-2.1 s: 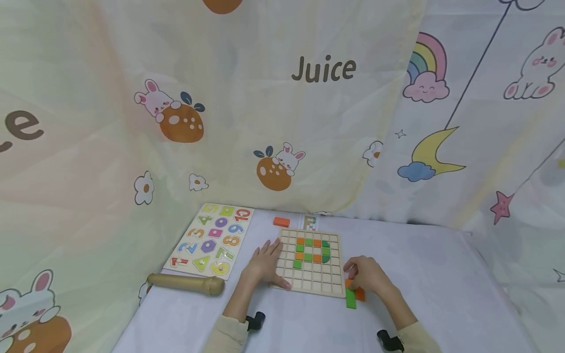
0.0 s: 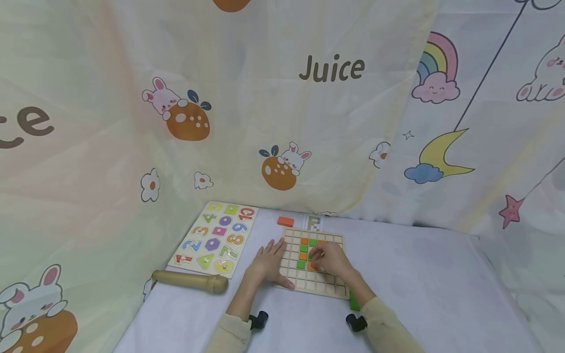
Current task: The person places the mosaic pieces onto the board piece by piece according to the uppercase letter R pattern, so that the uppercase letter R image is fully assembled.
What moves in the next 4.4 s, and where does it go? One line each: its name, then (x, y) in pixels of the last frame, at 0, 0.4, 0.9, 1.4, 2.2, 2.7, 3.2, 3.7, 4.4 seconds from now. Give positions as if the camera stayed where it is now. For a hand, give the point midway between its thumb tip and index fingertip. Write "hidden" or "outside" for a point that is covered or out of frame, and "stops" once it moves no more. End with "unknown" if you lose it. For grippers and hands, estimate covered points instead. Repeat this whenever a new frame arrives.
right hand: (312, 263) (303, 264) (301, 264) (302, 268) (317, 267) (339, 268) (356, 287) (360, 293) (365, 289)

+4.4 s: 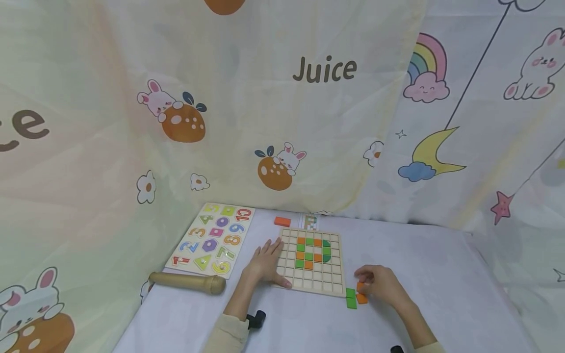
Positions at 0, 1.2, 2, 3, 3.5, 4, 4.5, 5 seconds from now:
orange square mosaic tile: (362, 287) (325, 271) (302, 272) stops
right hand: (361, 286) (328, 266) (306, 265) (309, 267) (335, 271) (349, 288) (351, 291) (346, 286)

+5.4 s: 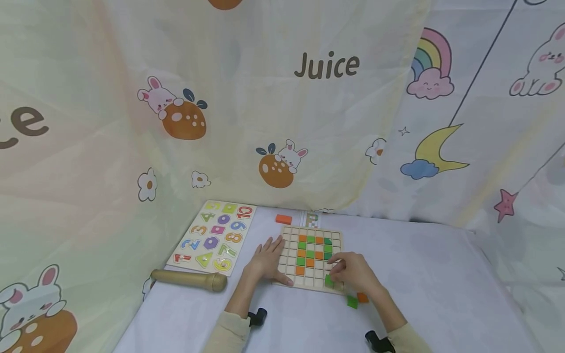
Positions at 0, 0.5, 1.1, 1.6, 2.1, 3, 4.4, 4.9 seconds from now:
green square mosaic tile: (329, 281) (311, 277) (301, 279) stops
green square mosaic tile: (353, 302) (353, 302) hidden hidden hidden (353, 303) (345, 292) (331, 275)
right hand: (331, 274) (312, 271) (304, 274) (301, 276) (307, 276) (349, 293) (348, 286) (334, 270)

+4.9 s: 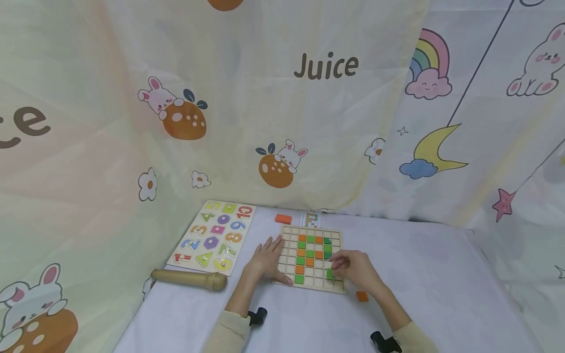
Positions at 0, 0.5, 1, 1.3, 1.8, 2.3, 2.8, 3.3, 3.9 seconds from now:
green square mosaic tile: (331, 275) (321, 272) stops
right hand: (333, 269) (324, 268) (321, 268) (320, 269) (324, 266) (342, 267) (359, 283) (365, 295) (365, 293)

